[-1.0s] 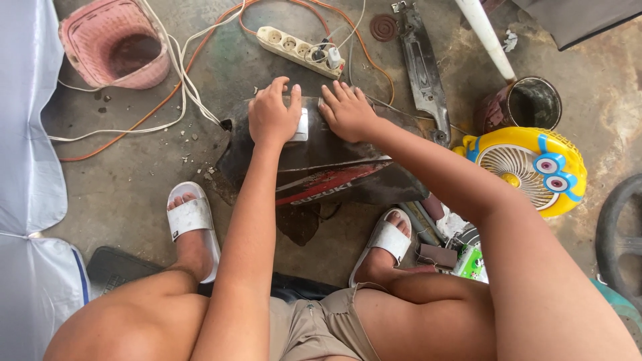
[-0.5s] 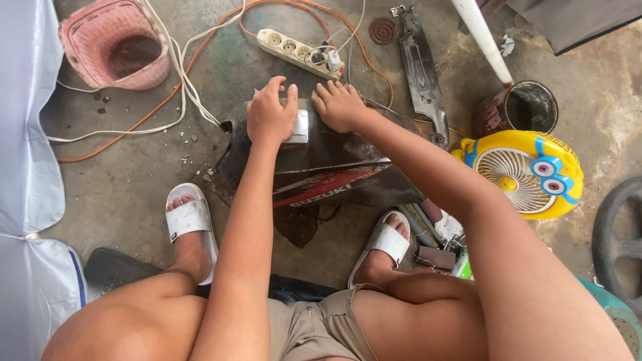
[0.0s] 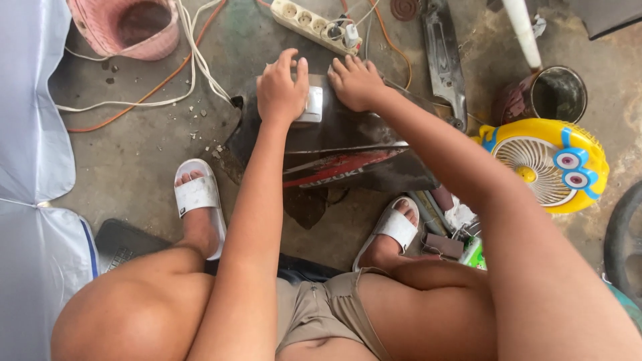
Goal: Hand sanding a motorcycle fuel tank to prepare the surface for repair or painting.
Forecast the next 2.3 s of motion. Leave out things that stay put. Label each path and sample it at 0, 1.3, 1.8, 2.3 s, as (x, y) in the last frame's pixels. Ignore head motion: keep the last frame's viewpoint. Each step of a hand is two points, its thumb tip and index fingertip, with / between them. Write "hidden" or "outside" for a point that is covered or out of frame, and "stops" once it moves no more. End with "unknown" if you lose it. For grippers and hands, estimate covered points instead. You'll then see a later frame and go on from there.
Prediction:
small piece of sandpaper: (349, 78) (372, 88) (361, 89) (357, 87)
left hand: (303, 63)/(296, 54) (313, 69)/(300, 61) stops
right hand: (333, 79)/(336, 63) (353, 87)/(358, 64) (342, 92)/(344, 69) (338, 92)/(340, 68)

